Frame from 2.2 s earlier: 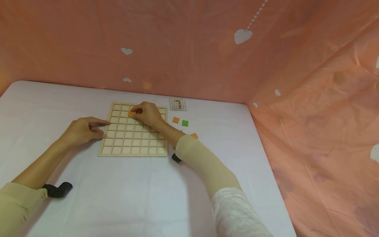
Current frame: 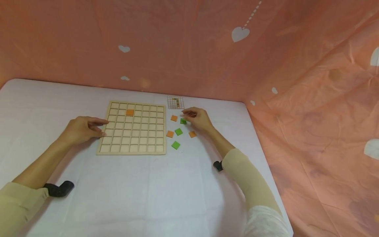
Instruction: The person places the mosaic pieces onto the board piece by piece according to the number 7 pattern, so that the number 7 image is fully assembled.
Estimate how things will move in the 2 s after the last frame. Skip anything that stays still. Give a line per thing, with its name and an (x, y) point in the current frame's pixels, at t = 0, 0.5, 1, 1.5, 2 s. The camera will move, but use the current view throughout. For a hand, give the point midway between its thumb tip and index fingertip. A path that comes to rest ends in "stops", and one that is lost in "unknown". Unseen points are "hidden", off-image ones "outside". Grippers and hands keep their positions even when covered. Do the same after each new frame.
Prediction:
green square tile: (184, 121) (184, 121) (184, 121) (179, 115) (166, 111)
right hand: (181, 115) (181, 121) (181, 121) (177, 116) (163, 112)

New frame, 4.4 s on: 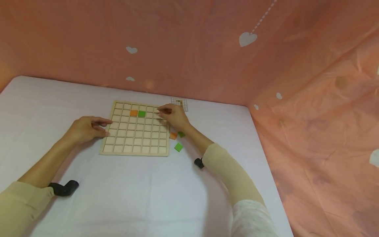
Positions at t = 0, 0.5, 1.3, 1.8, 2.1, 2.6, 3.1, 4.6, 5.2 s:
orange square tile: hidden hidden (177, 120) (177, 120) (176, 118) (165, 114) (153, 113) (149, 115) (149, 115)
right hand: (156, 113) (170, 116) (174, 121) (174, 120) (173, 117) (162, 114) (150, 114) (162, 117) (175, 124)

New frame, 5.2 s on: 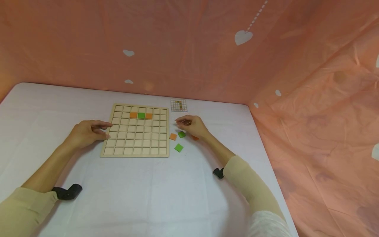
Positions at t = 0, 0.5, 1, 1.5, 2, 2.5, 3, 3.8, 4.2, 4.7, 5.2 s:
green square tile: (182, 134) (182, 134) (182, 135) (180, 133) (174, 124) (160, 123) (151, 122) stops
right hand: (174, 124) (179, 131) (179, 134) (178, 133) (172, 125) (158, 123) (147, 122) (145, 123) (147, 121) (159, 121) (175, 124)

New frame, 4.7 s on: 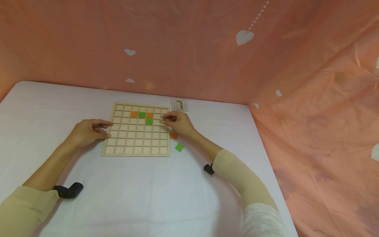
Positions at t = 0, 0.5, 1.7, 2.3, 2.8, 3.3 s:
orange square tile: (196, 137) (196, 137) (196, 137) (195, 135) (187, 130) (176, 127)
right hand: (160, 120) (176, 123) (194, 136) (192, 134) (184, 129) (173, 128)

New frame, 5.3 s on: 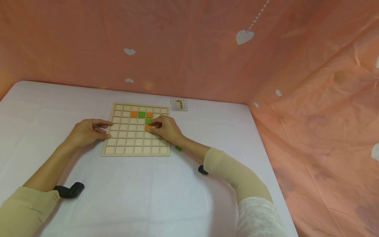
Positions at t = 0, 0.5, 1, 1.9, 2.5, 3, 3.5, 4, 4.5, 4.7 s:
green square tile: (178, 149) (178, 149) (178, 149) (178, 149) (178, 147) (177, 144) (169, 136) (160, 133) (151, 134) (150, 134)
right hand: (146, 128) (154, 128) (168, 130) (178, 145) (176, 147) (175, 145) (167, 137) (157, 133) (148, 134) (147, 135)

